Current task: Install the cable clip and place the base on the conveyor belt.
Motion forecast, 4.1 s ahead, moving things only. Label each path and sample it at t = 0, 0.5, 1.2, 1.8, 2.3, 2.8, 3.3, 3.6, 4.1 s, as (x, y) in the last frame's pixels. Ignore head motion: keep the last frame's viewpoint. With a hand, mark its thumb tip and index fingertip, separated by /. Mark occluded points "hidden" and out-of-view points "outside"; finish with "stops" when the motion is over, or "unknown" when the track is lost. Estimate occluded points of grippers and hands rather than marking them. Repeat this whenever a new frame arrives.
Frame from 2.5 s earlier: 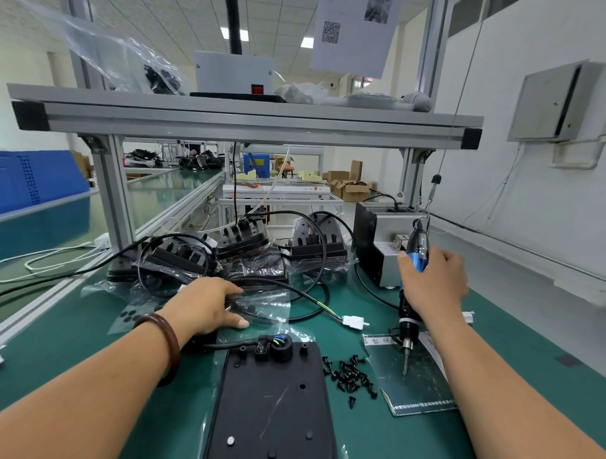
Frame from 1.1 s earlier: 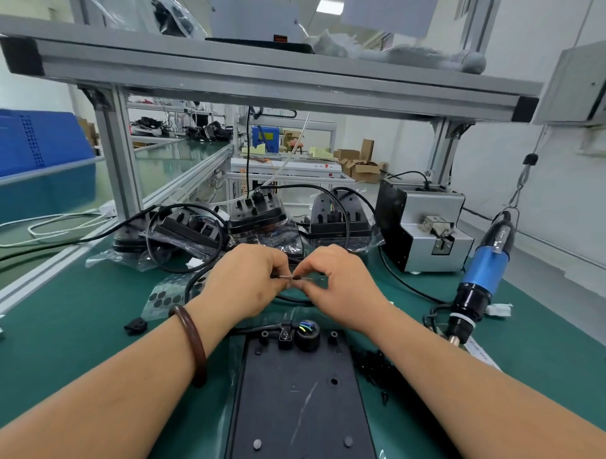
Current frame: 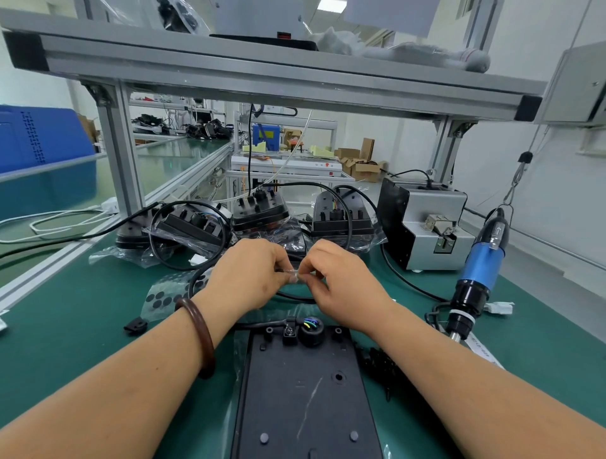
clear sheet of black round stickers: (194, 293) (193, 293) (186, 303) (215, 309) stops
small black round sticker: hidden (304, 273) (326, 268) (339, 357) (338, 361) (339, 362) hidden hidden hidden
left hand: (299, 274)/(285, 278) (300, 279)/(290, 273) (308, 284)/(322, 272) (317, 329)/(326, 305) (317, 328)/(323, 305) (319, 336)/(326, 299) (352, 364)/(322, 317) (362, 381)/(325, 321) (346, 363)/(325, 320)
right hand: (303, 273)/(303, 274) (306, 270)/(309, 274) (324, 266)/(330, 277) (337, 365)/(349, 375) (337, 369)/(346, 383) (338, 353)/(343, 377) (343, 343)/(343, 380) (337, 334)/(338, 374) (341, 321)/(336, 354)

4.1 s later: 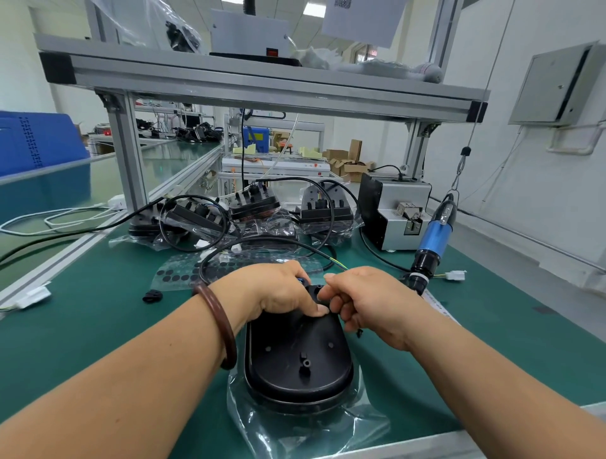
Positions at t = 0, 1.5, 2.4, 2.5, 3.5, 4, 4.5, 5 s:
black oval plastic base: (299, 343) (299, 343) (299, 343) (299, 343) (302, 339) (310, 323) (321, 302) (59, 279)
black cable with white connector: (225, 245) (219, 183) (306, 266) (311, 286) (300, 359) (299, 300) (299, 210) (75, 291)
small black round sticker: hidden (322, 319) hidden hidden (324, 317) (331, 299) (341, 276) hidden
left hand: (327, 309)/(311, 283) (192, 134)/(202, 123) (258, 225)/(264, 248) (250, 240)/(260, 238) (238, 311)/(245, 279) unknown
right hand: (322, 277)/(319, 301) (332, 192)/(336, 189) (325, 250)/(322, 222) (333, 264)/(320, 234) (325, 308)/(313, 312) unknown

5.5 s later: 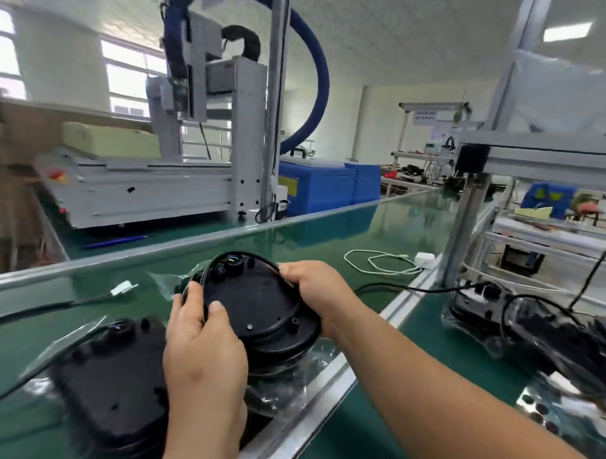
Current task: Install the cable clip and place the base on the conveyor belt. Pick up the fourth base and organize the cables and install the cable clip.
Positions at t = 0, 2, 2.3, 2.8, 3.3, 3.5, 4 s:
clear sheet of black round stickers: (549, 412) (549, 412) (549, 412) (549, 412) outside outside (564, 378)
left hand: (208, 304)/(188, 280) outside outside outside outside outside outside
right hand: (279, 277)/(263, 280) outside outside outside outside outside outside

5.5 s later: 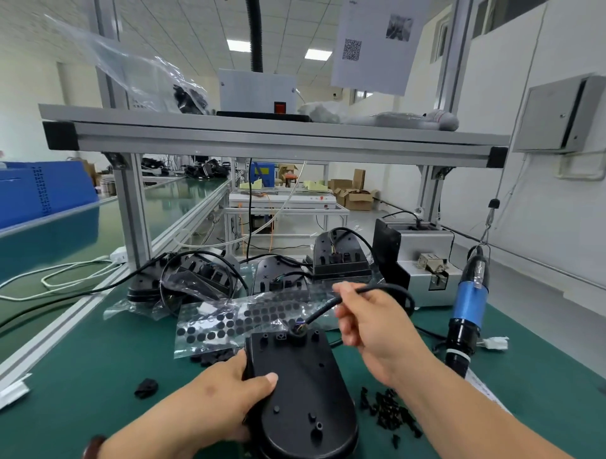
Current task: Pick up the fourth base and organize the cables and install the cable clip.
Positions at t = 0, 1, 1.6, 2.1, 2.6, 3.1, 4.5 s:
black oval plastic base: (299, 393) (302, 378) stops
black cable with white connector: (379, 287) (357, 244) (355, 242) (320, 234) (321, 202) (265, 182) (309, 244)
left hand: (280, 369)/(269, 349) (310, 317)/(309, 322) (304, 296)/(308, 298) (286, 305)/(297, 295) (312, 198)/(317, 216) (215, 198)/(235, 213) (304, 233)/(302, 228)
right hand: (338, 285)/(330, 300) (295, 267)/(301, 280) (288, 272)/(297, 285) (346, 204)/(335, 220) (323, 208)/(313, 237) (297, 273)/(292, 294) (342, 248)/(345, 248)

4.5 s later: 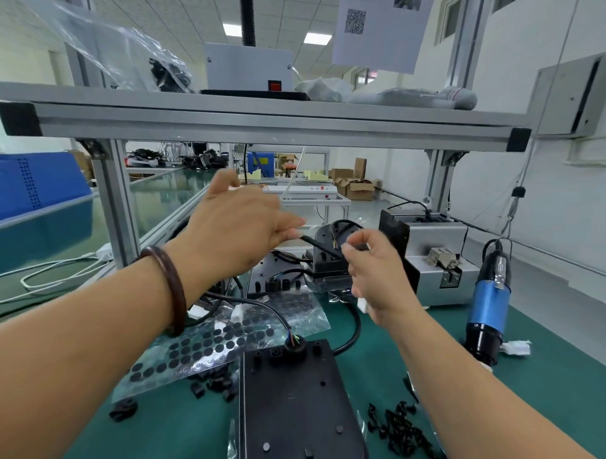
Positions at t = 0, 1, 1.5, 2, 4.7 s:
black cable with white connector: (308, 239) (222, 273) (191, 275) (179, 340) (24, 422)
left hand: (301, 230)/(299, 223) (289, 321)/(292, 322) (281, 344)/(285, 342) (292, 363)/(292, 360) (247, 351)/(220, 393)
right hand: (345, 245)/(349, 245) (284, 347)/(297, 346) (283, 302)/(289, 307) (283, 325)/(270, 304) (190, 349)/(170, 352)

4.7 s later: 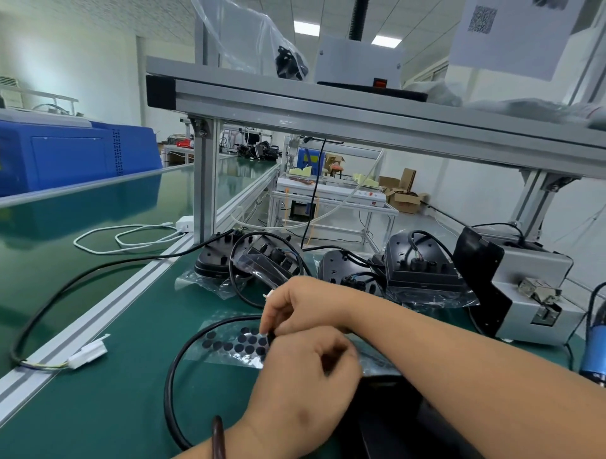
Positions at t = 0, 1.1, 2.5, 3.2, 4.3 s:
black cable with white connector: (173, 369) (179, 364) (197, 367) (195, 369) (212, 364)
small black cable clip: (270, 337) (339, 312) (390, 368) (393, 376) (392, 390)
left hand: (360, 348)/(353, 386) (330, 362)/(324, 352) (380, 376)/(386, 385) (382, 378)/(388, 388) (379, 381)/(405, 383)
right hand: (280, 332)/(260, 331) (339, 316)/(338, 305) (381, 357)/(380, 360) (378, 363)/(384, 369) (456, 418)/(471, 423)

